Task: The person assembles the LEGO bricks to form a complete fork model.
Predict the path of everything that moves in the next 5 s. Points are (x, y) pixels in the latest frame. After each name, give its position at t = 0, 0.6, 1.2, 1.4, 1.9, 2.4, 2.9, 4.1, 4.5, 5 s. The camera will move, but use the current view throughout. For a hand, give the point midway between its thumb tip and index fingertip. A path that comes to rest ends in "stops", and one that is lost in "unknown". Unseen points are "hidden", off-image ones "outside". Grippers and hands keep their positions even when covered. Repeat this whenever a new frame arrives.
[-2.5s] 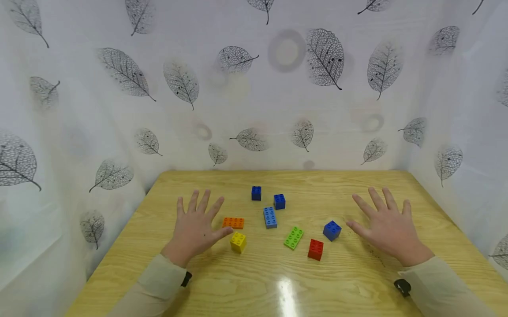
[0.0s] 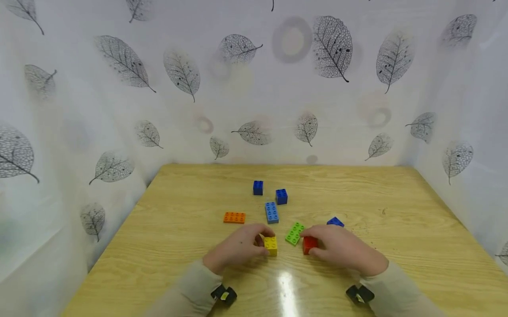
yellow square brick: (271, 246) (280, 249) (281, 250) (281, 250) (281, 251) (281, 251) (280, 251) hidden (284, 255) (284, 255)
red square brick: (310, 245) (304, 242) (293, 242) (292, 241) (289, 242) (286, 241) stops
left hand: (273, 246) (281, 248) (283, 249) (283, 249) (282, 249) (281, 250) (281, 250) (283, 251) (283, 245) (284, 238)
right hand: (304, 244) (296, 237) (289, 240) (288, 240) (284, 240) (281, 240) (279, 241) (279, 244) (283, 237) (285, 239)

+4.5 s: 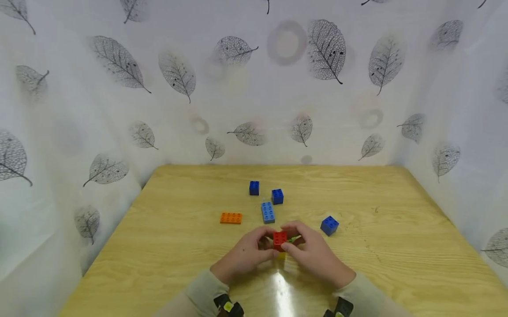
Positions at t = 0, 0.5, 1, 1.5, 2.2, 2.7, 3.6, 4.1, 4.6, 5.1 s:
yellow square brick: (281, 254) (280, 254) (280, 254) (280, 255) hidden hidden hidden (196, 222) stops
red square brick: (279, 240) (280, 241) (280, 241) (280, 241) (278, 240) (269, 235) (205, 217) (189, 210) stops
left hand: (280, 244) (280, 237) (280, 238) (280, 239) (284, 239) (272, 237) (208, 217) (192, 210) (196, 198) (226, 212)
right hand: (280, 236) (282, 239) (282, 239) (282, 240) (281, 242) (281, 242) (284, 243) (284, 243) (294, 230) (296, 221)

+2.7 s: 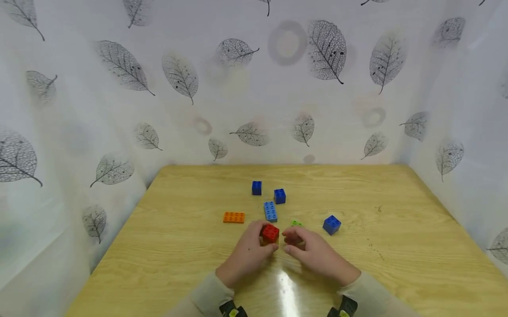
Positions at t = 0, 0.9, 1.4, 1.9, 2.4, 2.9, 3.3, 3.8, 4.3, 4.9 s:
red square brick: (271, 234) (208, 216) (192, 209) stops
flat orange plate: (234, 217) (234, 217) (234, 217) (234, 217) (234, 217) (234, 217) (234, 217) (235, 217) (236, 219) (245, 228)
left hand: (274, 236) (211, 217) (195, 210) (199, 198) (229, 211) (230, 213) (231, 215) (230, 216) (231, 219) (240, 228)
right hand: (283, 241) (286, 242) (286, 242) (296, 229) (298, 220) (296, 223) (295, 226) (294, 231) (298, 234) (301, 237)

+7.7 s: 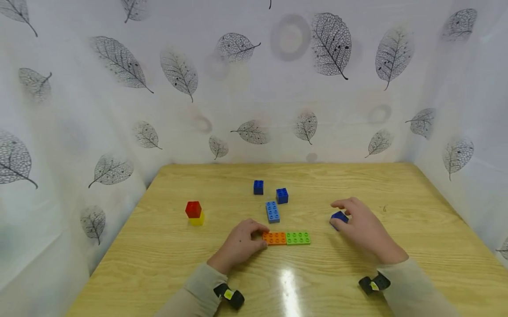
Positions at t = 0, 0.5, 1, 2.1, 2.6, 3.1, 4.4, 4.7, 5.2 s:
dark blue square brick: (339, 219) (338, 220) (337, 221) (312, 230) (307, 233) (306, 233) stops
right hand: (331, 213) (333, 218) (334, 218) (309, 227) (303, 230) (302, 230) (299, 231) (299, 226) (299, 205)

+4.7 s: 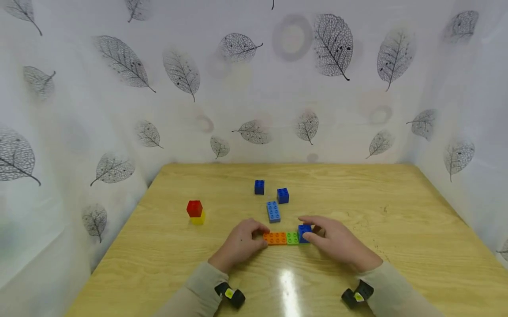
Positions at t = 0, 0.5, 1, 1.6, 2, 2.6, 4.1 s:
dark blue square brick: (283, 195) (283, 195) (283, 195) (285, 198) (288, 206) (288, 216) (286, 233)
right hand: (300, 226) (300, 205) (289, 194) (284, 198) (286, 206) (286, 216) (284, 235)

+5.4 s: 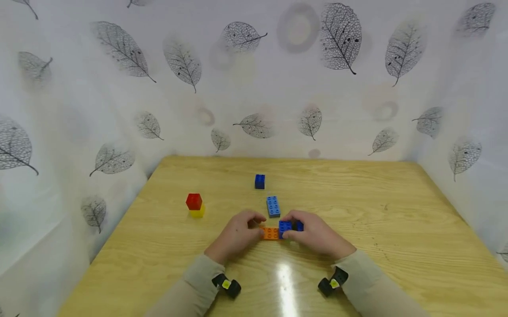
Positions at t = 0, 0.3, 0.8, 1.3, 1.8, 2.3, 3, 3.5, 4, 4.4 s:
dark blue square brick: (260, 181) (260, 181) (260, 181) (260, 182) (261, 185) (260, 191) (264, 219) (266, 229) stops
left hand: (265, 226) (261, 207) (258, 183) (262, 178) (262, 183) (261, 189) (266, 217) (268, 231) stops

